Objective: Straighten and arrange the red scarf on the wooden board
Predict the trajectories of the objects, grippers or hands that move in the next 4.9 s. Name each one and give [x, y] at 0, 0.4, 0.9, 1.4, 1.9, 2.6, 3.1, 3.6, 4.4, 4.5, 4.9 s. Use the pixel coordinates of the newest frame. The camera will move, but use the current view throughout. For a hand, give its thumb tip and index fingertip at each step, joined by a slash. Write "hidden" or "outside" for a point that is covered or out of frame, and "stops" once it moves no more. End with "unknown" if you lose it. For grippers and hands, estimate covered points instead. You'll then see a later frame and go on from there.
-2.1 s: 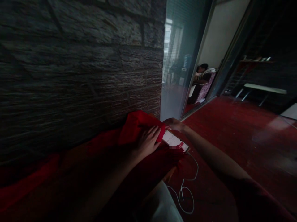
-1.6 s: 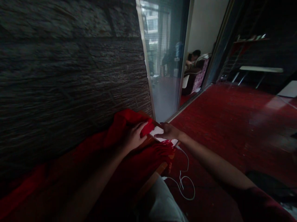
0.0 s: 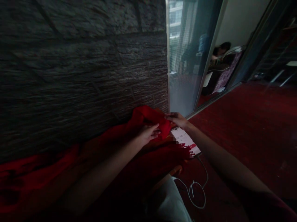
left hand: [162, 124]/[158, 126] [156, 124]/[154, 125] [161, 128]/[158, 128] [156, 125]/[152, 125] [160, 128]/[156, 129] [164, 128]/[161, 128] [168, 140]/[168, 123] [161, 136]/[166, 121] [162, 141]/[165, 125] [162, 141]/[163, 124] [151, 138]/[152, 125]
right hand: [163, 118]/[163, 117] [161, 116]/[162, 113] [160, 120]/[162, 121] [162, 124]/[165, 125] [164, 125]/[166, 125] [165, 119]/[166, 120] [164, 119]/[170, 125] [163, 117]/[167, 121] [170, 121]/[170, 123] [166, 118]/[167, 122] [162, 123]/[162, 117]

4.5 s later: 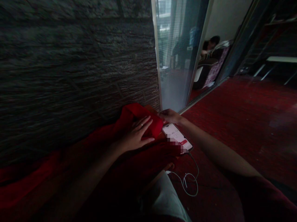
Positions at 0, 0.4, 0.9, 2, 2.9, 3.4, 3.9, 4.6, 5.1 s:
folded red scarf: [137, 119] [138, 123] [135, 124] [135, 126] [139, 122] [139, 123] stops
left hand: [154, 140]/[155, 122] [142, 138]/[142, 124] [133, 139]/[129, 126] [119, 143]/[115, 129] [129, 132]/[129, 121] [133, 138]/[132, 122] [126, 135]/[126, 124] [134, 111]/[134, 107] [128, 108]/[131, 105]
right hand: [158, 116]/[159, 120] [153, 122]/[154, 115] [127, 114]/[128, 105] [123, 118]/[129, 110] [147, 118]/[151, 111] [145, 120]/[148, 111] [144, 125]/[146, 117] [142, 127]/[142, 119] [146, 122]/[147, 115]

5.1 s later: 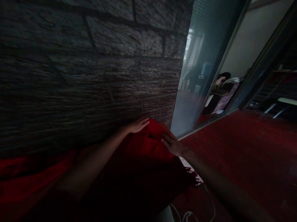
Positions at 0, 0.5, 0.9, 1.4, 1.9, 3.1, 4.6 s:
long red fringed scarf: [135, 197] [135, 197] [118, 210] [117, 208] [115, 208] [122, 206] outside
left hand: [148, 122]/[149, 119] [114, 210]/[121, 181] [161, 180]/[156, 176] [167, 179]/[164, 177] [171, 174]/[173, 164] [173, 177]/[172, 167] outside/[129, 193]
right hand: [162, 139]/[163, 132] [193, 177]/[190, 170] [186, 209]/[186, 201] [192, 195]/[191, 199] [187, 197]/[186, 193] [185, 191]/[175, 181] [166, 187]/[159, 169]

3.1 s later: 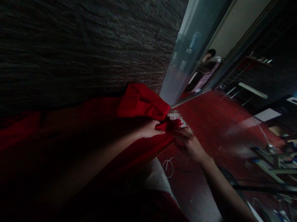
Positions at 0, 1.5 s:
long red fringed scarf: [116, 162] [84, 171]
left hand: [166, 133]/[163, 127] [120, 170]/[126, 147]
right hand: [176, 140]/[169, 135] [159, 141]/[153, 128]

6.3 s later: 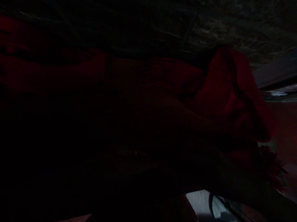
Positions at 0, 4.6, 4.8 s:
long red fringed scarf: [125, 166] [29, 169] outside
right hand: [179, 167]/[176, 155] outside outside

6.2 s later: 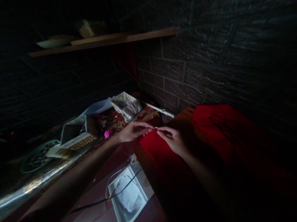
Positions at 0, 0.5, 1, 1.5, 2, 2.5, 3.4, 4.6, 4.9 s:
long red fringed scarf: [176, 170] [178, 173] [179, 174] [179, 175] [181, 175] [180, 175] [182, 178] [183, 179] [184, 180]
left hand: [151, 132]/[155, 129] [153, 132]/[155, 132] [152, 134]/[155, 134] [151, 134]/[154, 134] [154, 130]/[156, 127] [153, 130]/[150, 135] [151, 130]/[152, 131] [150, 133]/[151, 133] [153, 128]/[150, 133]

